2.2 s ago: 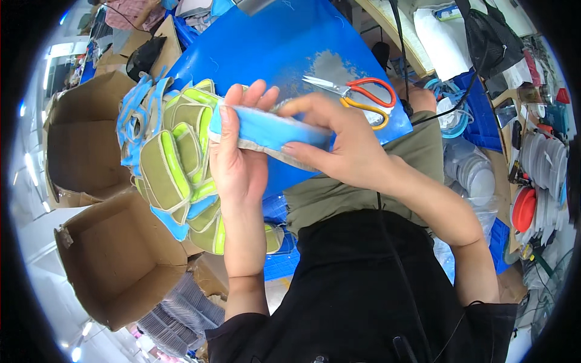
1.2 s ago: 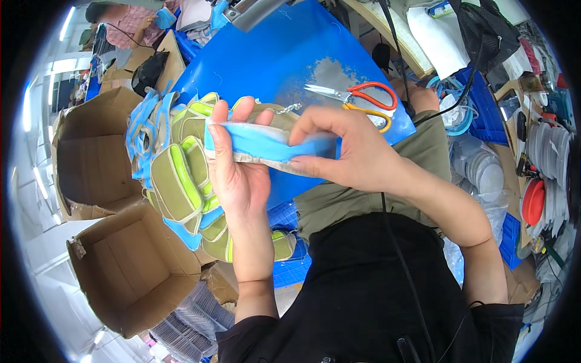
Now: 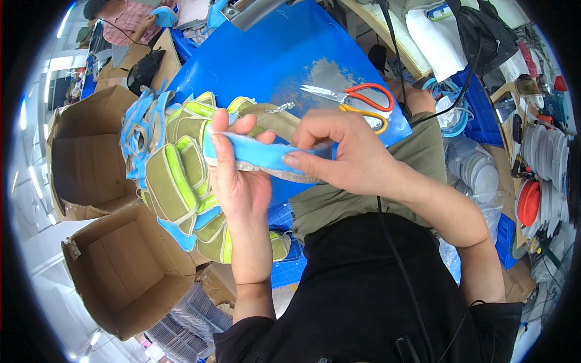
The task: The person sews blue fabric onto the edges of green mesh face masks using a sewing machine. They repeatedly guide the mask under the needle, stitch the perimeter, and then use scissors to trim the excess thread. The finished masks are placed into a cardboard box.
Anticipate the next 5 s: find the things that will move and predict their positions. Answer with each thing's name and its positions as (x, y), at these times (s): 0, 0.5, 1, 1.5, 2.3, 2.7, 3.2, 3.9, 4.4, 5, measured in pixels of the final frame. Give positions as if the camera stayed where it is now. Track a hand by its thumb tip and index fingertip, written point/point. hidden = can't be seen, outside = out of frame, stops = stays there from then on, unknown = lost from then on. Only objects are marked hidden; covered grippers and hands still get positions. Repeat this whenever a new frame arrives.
blue and tan zippered fabric loop: (266, 153) (269, 154) (272, 151) (269, 142) (269, 163) (257, 185) (280, 178) (273, 159) (289, 166) (294, 177)
green mesh panel with neon stripe: (170, 182) (170, 182) (170, 182) (170, 182) (165, 181) (222, 145) (254, 100) (272, 122) (286, 132) (277, 149)
left hand: (210, 147)/(216, 113) (214, 148)/(218, 111) (265, 144)/(247, 113) (246, 140)/(245, 120) (156, 196)/(153, 196) (208, 159)/(195, 149) (258, 126)/(278, 121) (245, 142)/(232, 143) (255, 146)/(239, 155) (261, 170)/(248, 180)
right hand: (295, 163)/(311, 156) (296, 161)/(294, 153) (295, 162)/(302, 162) (297, 157)/(302, 154) (321, 186)/(307, 183) (268, 158)/(252, 152) (294, 154)/(280, 148) (313, 153)/(314, 138) (322, 156)/(331, 144) (326, 164)/(361, 159)

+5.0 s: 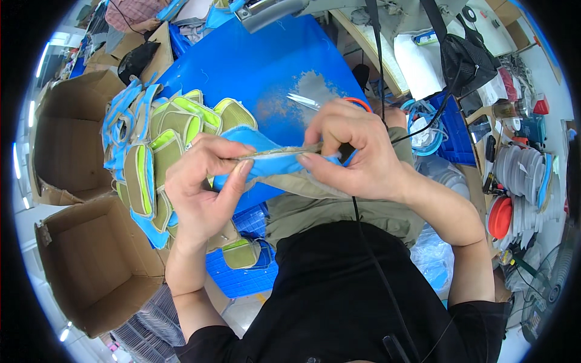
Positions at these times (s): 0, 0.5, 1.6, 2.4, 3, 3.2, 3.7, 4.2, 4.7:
blue and tan zippered fabric loop: (280, 171) (275, 180) (238, 62) (232, 53) (234, 36) (230, 29) (243, 64) (244, 62) (248, 79)
green mesh panel with neon stripe: (265, 145) (238, 159) (265, 33) (254, 47) (250, 15) (249, 15) (257, 16) (267, 17) (277, 19)
left hand: (248, 163)/(236, 170) (240, 161)/(223, 172) (224, 13)/outside outside (238, 20)/(236, 14) (234, 53)/(229, 54) (214, 36)/(233, 44) (201, 52)/(203, 48) (280, 133)/(282, 108)
right hand: (310, 162)/(343, 158) (311, 166)/(324, 154) (254, 31)/(242, 39) (244, 18)/(242, 24) (250, 22)/(248, 26) (246, 19)/(248, 23) (277, 88)/(271, 101) (270, 98)/(289, 123) (254, 45)/(270, 66)

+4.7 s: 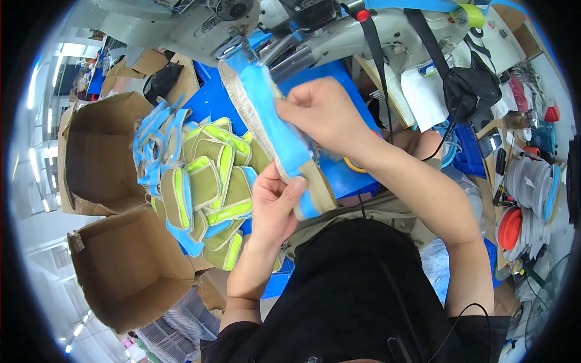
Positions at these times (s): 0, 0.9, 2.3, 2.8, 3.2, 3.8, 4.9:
blue and tan zippered fabric loop: (275, 136) (273, 133) (274, 129) (270, 125) (275, 125) (265, 140) (262, 99)
green mesh panel with neon stripe: (295, 118) (276, 89) (287, 101) (279, 95) (284, 105) (281, 101) hidden
left hand: (302, 181)/(303, 158) (306, 185)/(308, 165) (287, 160)/(284, 157) (285, 162)/(285, 160) (294, 162)/(291, 159) (265, 104)/(255, 94) (267, 98)/(266, 84)
right hand: (278, 107)/(291, 121) (280, 119)/(277, 118) (298, 113)/(297, 140) (275, 123)/(284, 132) (296, 140)/(297, 147) (286, 165)/(290, 168) (277, 97)/(276, 85)

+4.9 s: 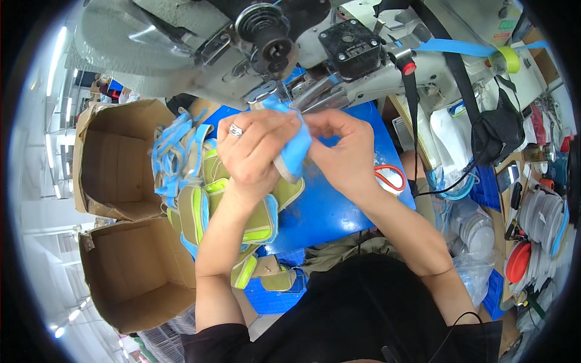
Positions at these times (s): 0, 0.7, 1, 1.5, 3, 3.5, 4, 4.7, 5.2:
blue and tan zippered fabric loop: (290, 141) (276, 149) (292, 146) (293, 153) (274, 164) (262, 157) (292, 149) (283, 149) (283, 149)
green mesh panel with neon stripe: hidden (293, 129) hidden hidden (300, 137) (301, 139) (281, 150) (251, 167) (251, 167)
left hand: (295, 140)/(295, 128) (288, 141)/(278, 128) (297, 150)/(301, 139) (290, 138)/(294, 128) (281, 132)/(282, 114) (266, 124)/(278, 115) (305, 169)/(290, 144) (336, 222)/(323, 216) (304, 203)/(293, 196)
right hand: (305, 138)/(305, 125) (290, 142)/(302, 133) (301, 140)/(306, 131) (300, 139)/(302, 125) (302, 150)/(299, 136) (302, 151)/(299, 135) (364, 159)/(358, 140) unknown

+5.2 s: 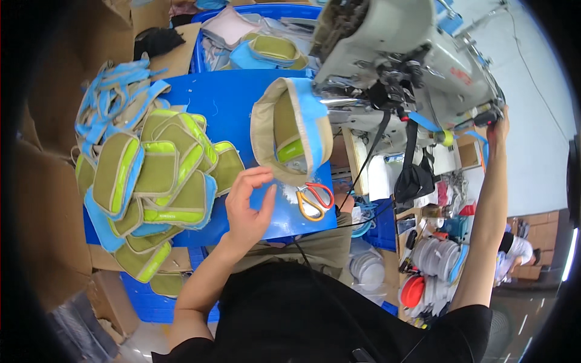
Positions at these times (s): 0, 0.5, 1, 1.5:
blue and tan zippered fabric loop: (292, 130) (305, 123) (273, 117) (289, 138)
green mesh panel with neon stripe: (287, 132) (287, 132) (315, 118) (330, 133)
left hand: (276, 189)/(274, 177) (314, 151)/(333, 137) (288, 90)/(292, 97) (308, 124)/(311, 108)
right hand: (509, 108)/(501, 102) (442, 153)/(446, 144) (301, 131)/(306, 142) (518, 118)/(512, 116)

